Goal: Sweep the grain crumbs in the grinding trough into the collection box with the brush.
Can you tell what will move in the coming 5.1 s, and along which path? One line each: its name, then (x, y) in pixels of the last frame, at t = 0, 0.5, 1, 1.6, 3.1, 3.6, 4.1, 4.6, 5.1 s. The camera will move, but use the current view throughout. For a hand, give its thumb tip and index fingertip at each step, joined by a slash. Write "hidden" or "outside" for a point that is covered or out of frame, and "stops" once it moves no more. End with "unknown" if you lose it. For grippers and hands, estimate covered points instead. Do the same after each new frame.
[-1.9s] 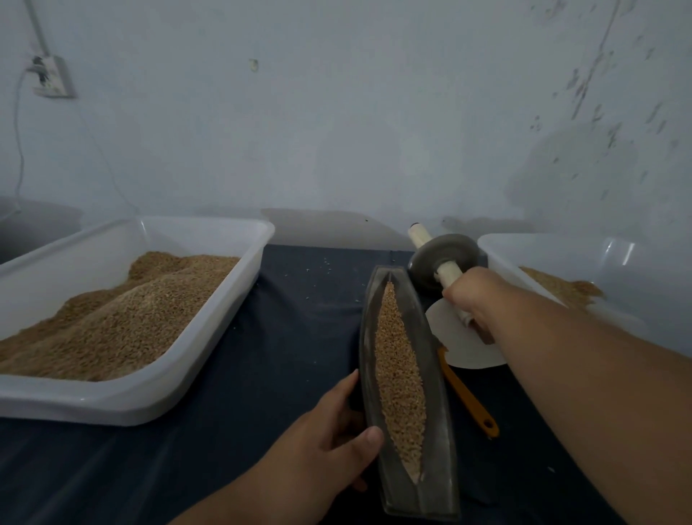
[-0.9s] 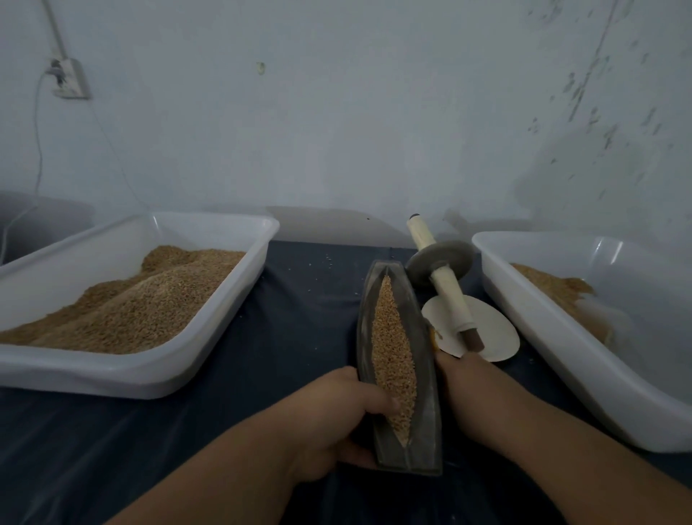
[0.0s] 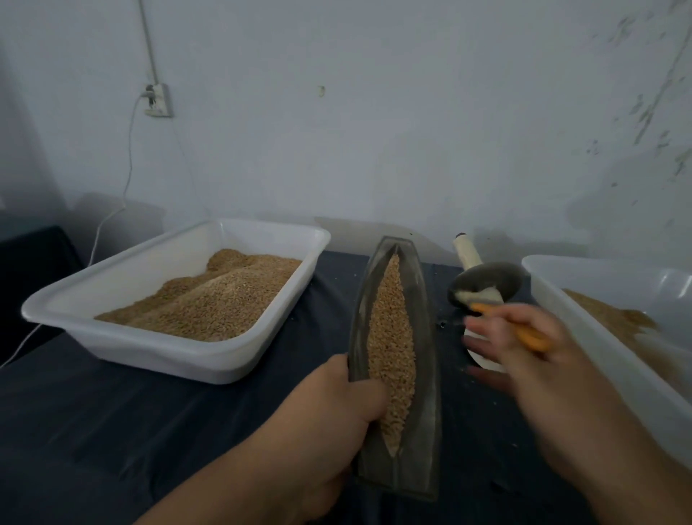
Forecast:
dark boat-shaped grinding trough: (395, 357) (252, 254) (161, 245) (187, 253) (227, 219) (229, 220) (219, 224) (217, 236) (216, 241)
orange-handled brush: (506, 323) (313, 217) (193, 230) (244, 176) (270, 204) (274, 197) (270, 174) (245, 184) (237, 202)
left hand: (390, 404)/(400, 381) (219, 316)/(199, 323) (127, 274)/(146, 263) (172, 275)/(181, 263) (191, 250)/(198, 184) (194, 250)/(199, 183) (193, 269)/(200, 221) (192, 277)/(202, 228) (191, 277)/(199, 232)
right hand: (500, 322)/(481, 311) (298, 228)/(314, 210) (189, 248)/(200, 231) (253, 156)/(258, 170) (301, 217)/(281, 206) (302, 209)/(283, 198) (300, 169)/(283, 171) (257, 169)/(258, 183) (256, 184)/(245, 208)

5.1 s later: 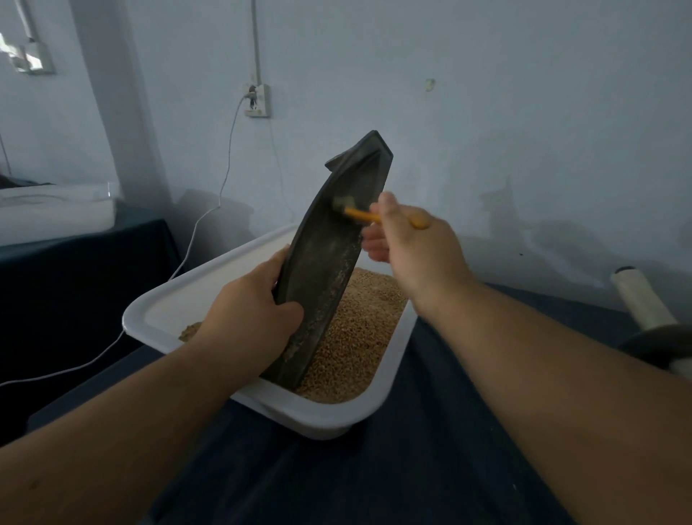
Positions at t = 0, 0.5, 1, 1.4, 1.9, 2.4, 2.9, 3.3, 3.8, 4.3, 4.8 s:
orange-handled brush: (374, 217) (370, 212) (377, 195) (364, 235) (370, 257) (352, 301) (388, 207) (394, 227) (394, 254) (394, 268) (381, 278)
right hand: (387, 192)/(365, 220) (381, 187)/(362, 212) (384, 175)/(373, 192) (374, 210)/(353, 232) (389, 233)/(360, 253) (364, 283)/(342, 301) (399, 195)/(379, 203) (403, 205)/(382, 221) (408, 224)/(383, 242) (409, 250)/(386, 264) (400, 267)/(370, 271)

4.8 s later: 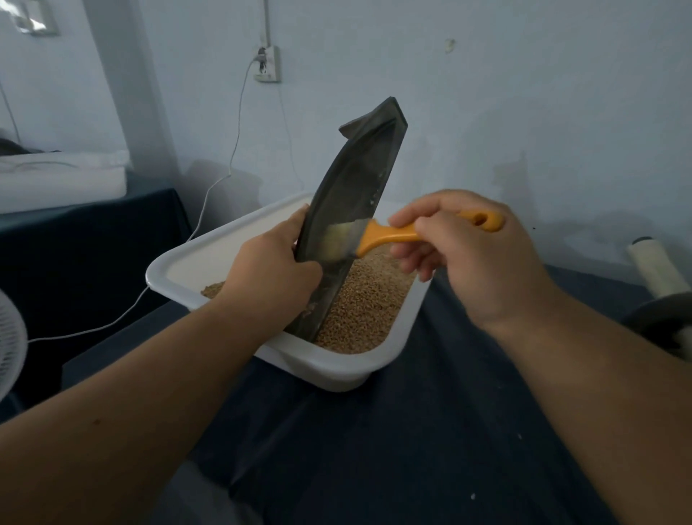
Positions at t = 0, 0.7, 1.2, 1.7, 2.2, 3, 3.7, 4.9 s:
orange-handled brush: (402, 233) (417, 244) (409, 256) (389, 296) (382, 285) (412, 175) (407, 179) (368, 226)
right hand: (421, 222)/(391, 226) (447, 220)/(416, 238) (439, 236)/(408, 245) (410, 288)/(382, 285) (397, 274)/(368, 272) (429, 175)/(412, 165) (422, 164)/(412, 171) (375, 211)/(361, 220)

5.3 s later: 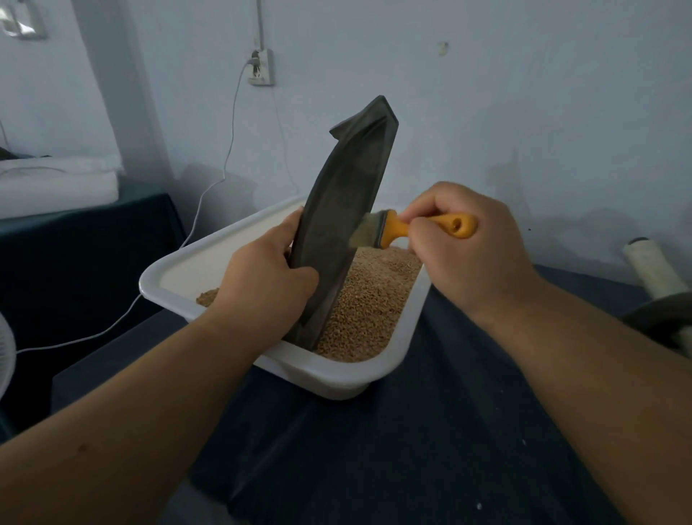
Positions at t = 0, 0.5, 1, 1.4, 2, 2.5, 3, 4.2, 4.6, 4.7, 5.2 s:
dark boat-shaped grinding trough: (336, 221) (338, 222) (337, 221) (338, 223) (337, 219) (338, 221) (338, 221) outside outside outside (660, 410)
orange-handled brush: (409, 228) (390, 249) (413, 178) (413, 196) (416, 190) (410, 169) (375, 252) outside outside outside outside
left hand: (303, 269)/(310, 200) (311, 265)/(307, 199) (305, 266)/(307, 196) (304, 269)/(310, 201) (304, 266)/(309, 199) (302, 269)/(310, 199) (306, 267)/(315, 201) outside outside (686, 466)/outside (647, 474)/(661, 417)
right hand: (416, 216)/(399, 222) (397, 245)/(383, 249) (424, 167)/(411, 166) (423, 169)/(419, 188) (428, 158)/(426, 179) (423, 144)/(417, 162) (388, 243)/(381, 250) outside outside outside outside

